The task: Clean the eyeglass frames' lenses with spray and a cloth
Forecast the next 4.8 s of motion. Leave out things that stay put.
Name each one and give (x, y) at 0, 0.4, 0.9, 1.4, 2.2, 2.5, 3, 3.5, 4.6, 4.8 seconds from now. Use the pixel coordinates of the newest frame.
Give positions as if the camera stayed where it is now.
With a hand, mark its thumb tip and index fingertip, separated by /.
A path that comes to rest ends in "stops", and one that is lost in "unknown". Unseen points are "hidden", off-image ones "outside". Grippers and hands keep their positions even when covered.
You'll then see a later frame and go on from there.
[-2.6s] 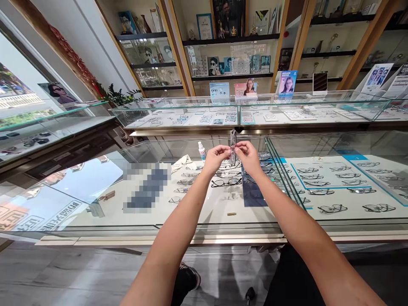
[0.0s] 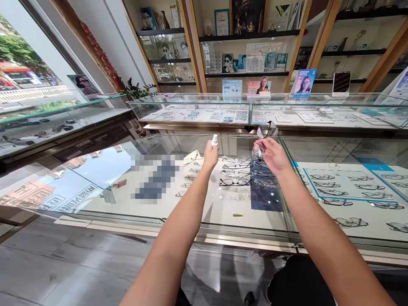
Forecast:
black half-rim eyeglasses: (262, 142) (247, 147) (243, 152) (253, 144) (256, 143) (257, 143) (258, 143) (259, 160) (283, 257) (292, 247)
small white spray bottle: (214, 144) (221, 148) (231, 150) (238, 155) (213, 147) stops
cream cleaning cloth: (193, 157) (193, 157) (193, 157) (193, 157) (193, 157) (178, 162) (197, 153) (171, 266) outside outside
left hand: (219, 143)/(217, 145) (213, 131)/(223, 153) (234, 141)/(232, 152) (245, 152)/(240, 159) (220, 153)/(213, 145) (199, 152)/(194, 145) (189, 142)/(191, 142) (196, 171)/(190, 178) (254, 304)/(251, 302) outside
right hand: (263, 140)/(262, 142) (246, 148)/(246, 152) (242, 151)/(242, 157) (252, 144)/(250, 149) (255, 143)/(255, 147) (258, 142)/(257, 145) (259, 141)/(258, 145) (259, 160)/(258, 164) (284, 270)/(279, 264) (293, 260)/(285, 254)

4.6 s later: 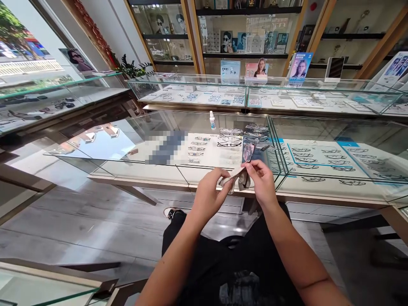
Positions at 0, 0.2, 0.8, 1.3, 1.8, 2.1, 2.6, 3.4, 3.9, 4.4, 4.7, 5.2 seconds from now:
black half-rim eyeglasses: (247, 162) (253, 158) (239, 169) (232, 174) (231, 175) (236, 182) (227, 197) (222, 197) (228, 189) (236, 184) (238, 184) (245, 182)
cream cleaning cloth: (236, 178) (239, 174) (234, 196) (231, 205) (227, 209) (220, 204) (209, 199) (207, 206) (213, 200) (194, 170) (189, 165) (179, 153)
left hand: (231, 179)/(229, 180) (233, 186)/(235, 186) (239, 188)/(236, 189) (228, 183)/(233, 182) (231, 186)/(234, 185) (214, 184)/(224, 195) (222, 191)/(224, 190) (212, 179)/(211, 193) (216, 171)/(218, 186) (178, 147)/(187, 150) unknown
right hand: (246, 163)/(246, 168) (251, 161)/(250, 164) (239, 172)/(238, 176) (231, 179)/(230, 179) (230, 180)/(229, 183) (235, 182)/(233, 186) (227, 197)/(229, 202) (219, 200)/(220, 203) (224, 195)/(226, 198) (237, 185)/(235, 191) (239, 182)/(237, 188) (245, 177)/(246, 184)

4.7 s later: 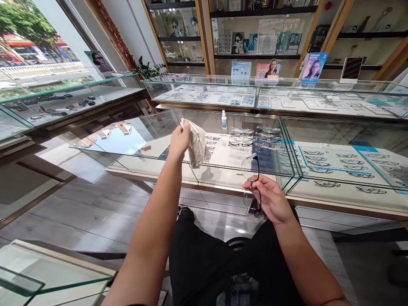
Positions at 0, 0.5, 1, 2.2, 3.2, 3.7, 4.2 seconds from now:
black half-rim eyeglasses: (254, 183) (261, 181) (256, 187) (250, 197) (240, 168) (246, 167) (245, 166)
cream cleaning cloth: (206, 161) (199, 149) stops
right hand: (256, 181)/(252, 187) (261, 177)/(261, 184) (257, 184)/(259, 191) (264, 180)/(266, 185) (269, 181)/(273, 160) (265, 176)/(272, 161) (264, 177)/(273, 161)

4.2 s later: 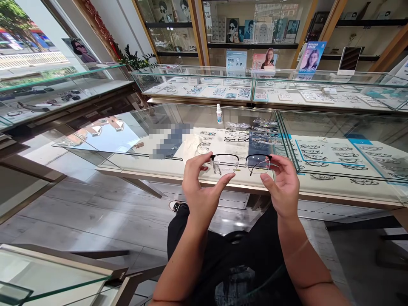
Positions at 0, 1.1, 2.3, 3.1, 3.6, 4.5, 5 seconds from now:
black half-rim eyeglasses: (241, 163) (242, 160) (238, 164) (236, 164) (235, 163) (241, 118) (254, 118)
left hand: (232, 171)/(213, 155) (232, 168)/(212, 152) (231, 170)/(211, 155) (226, 158)/(230, 164) (235, 162)/(238, 168) (194, 145)/(188, 142) (193, 145)/(188, 142)
right hand: (261, 174)/(270, 157) (266, 171)/(274, 156) (268, 158)/(267, 162) (243, 172)/(244, 163) (237, 170)/(236, 168) (241, 119)/(241, 119) (247, 115)/(247, 117)

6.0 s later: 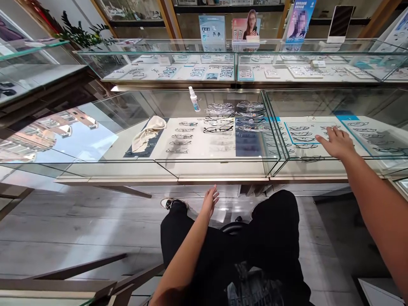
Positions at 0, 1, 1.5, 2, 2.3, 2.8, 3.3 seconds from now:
black half-rim eyeglasses: (250, 106) (250, 106) (250, 106) (251, 108) (254, 102) (259, 90) hidden
left hand: (217, 184)/(214, 188) (248, 256)/(244, 255) (249, 107)/(246, 109) (251, 108)/(249, 105) unknown

